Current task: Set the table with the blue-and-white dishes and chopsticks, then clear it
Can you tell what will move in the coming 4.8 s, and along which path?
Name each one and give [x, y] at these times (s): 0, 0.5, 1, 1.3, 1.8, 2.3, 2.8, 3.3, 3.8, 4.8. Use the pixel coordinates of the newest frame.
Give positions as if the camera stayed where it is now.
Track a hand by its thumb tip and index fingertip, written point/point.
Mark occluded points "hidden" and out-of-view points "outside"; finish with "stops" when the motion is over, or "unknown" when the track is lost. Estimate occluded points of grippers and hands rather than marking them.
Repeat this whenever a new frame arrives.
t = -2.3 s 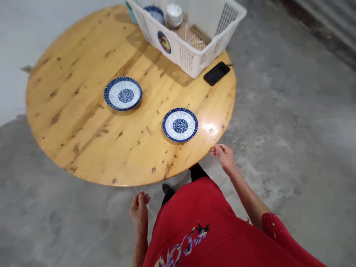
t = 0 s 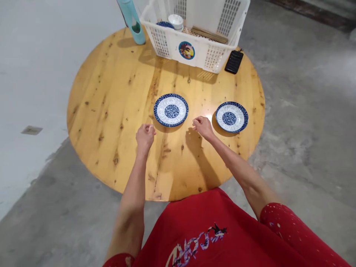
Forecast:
blue-and-white plate: [171, 110] [170, 109] [172, 109] [186, 140] [185, 155] [176, 156] stops
right hand: [195, 122]/[193, 124] [185, 111]/[188, 115] [189, 113]/[192, 119] [202, 146]/[206, 154] [199, 160]/[202, 167] [190, 162]/[192, 169] [189, 163]/[190, 169] [190, 167]/[190, 176] [190, 167]/[189, 174] [194, 164]/[193, 168]

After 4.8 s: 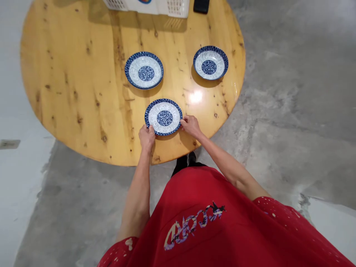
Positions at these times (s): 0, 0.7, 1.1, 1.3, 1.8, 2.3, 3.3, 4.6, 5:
blue-and-white plate: [144, 70] [144, 70] [144, 70] [144, 70] [144, 70] [144, 70] [144, 70] [126, 58] [78, 93]
left hand: [152, 126]/[152, 130] [152, 125]/[152, 130] [146, 142]/[149, 143] [141, 169]/[144, 167] [151, 197]/[152, 195] [107, 207]/[110, 203] [75, 117]/[82, 119] [109, 66]/[115, 74] [64, 93]/[57, 98]
right hand: [182, 120]/[182, 125] [182, 120]/[183, 126] [205, 135]/[204, 139] [217, 145]/[215, 147] [202, 157]/[200, 158] [164, 177]/[164, 176] [158, 85]/[158, 90] [146, 68]/[151, 70] [101, 108]/[105, 111]

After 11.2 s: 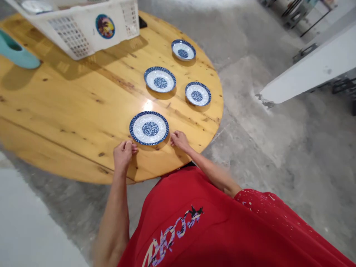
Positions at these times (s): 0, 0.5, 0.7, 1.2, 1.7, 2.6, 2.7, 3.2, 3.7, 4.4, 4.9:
blue-and-white plate: [160, 79] [160, 79] [160, 79] [160, 79] [160, 79] [137, 88] [121, 92] [75, 97] [68, 93] [72, 93] [70, 90]
right hand: [171, 134]/[172, 138] [173, 133]/[174, 136] [168, 130]/[170, 133] [168, 130]/[169, 132] [170, 91]/[171, 93] [152, 98]/[153, 97] [139, 101]/[139, 101] [98, 108]/[97, 108] [89, 105]/[88, 106] [81, 144]/[78, 144] [90, 130]/[89, 128]

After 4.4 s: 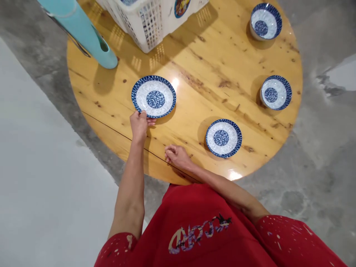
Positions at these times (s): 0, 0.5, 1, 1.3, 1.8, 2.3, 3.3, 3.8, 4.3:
blue-and-white plate: [154, 97] [151, 94] [151, 93] [151, 92] [150, 93] [149, 93] [146, 98] stops
left hand: [146, 108]/[147, 113] [142, 108]/[142, 109] [141, 105]/[141, 107] [140, 106]/[142, 107] [139, 107]/[142, 108] [139, 105]/[141, 108] [138, 110]/[139, 115] [133, 111]/[136, 118] [139, 111]/[141, 117]
right hand: [166, 151]/[164, 151] [173, 139]/[171, 136] [173, 154]/[170, 151] [175, 156]/[172, 153] [176, 156]/[172, 153] [174, 153]/[173, 153] stops

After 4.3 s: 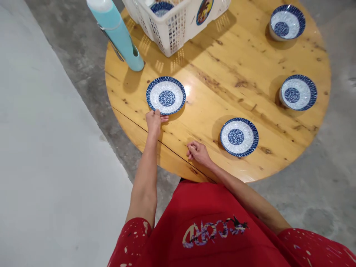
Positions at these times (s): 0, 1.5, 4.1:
left hand: [160, 106]/[161, 112] [164, 113]/[167, 119] [335, 162]/[332, 165]

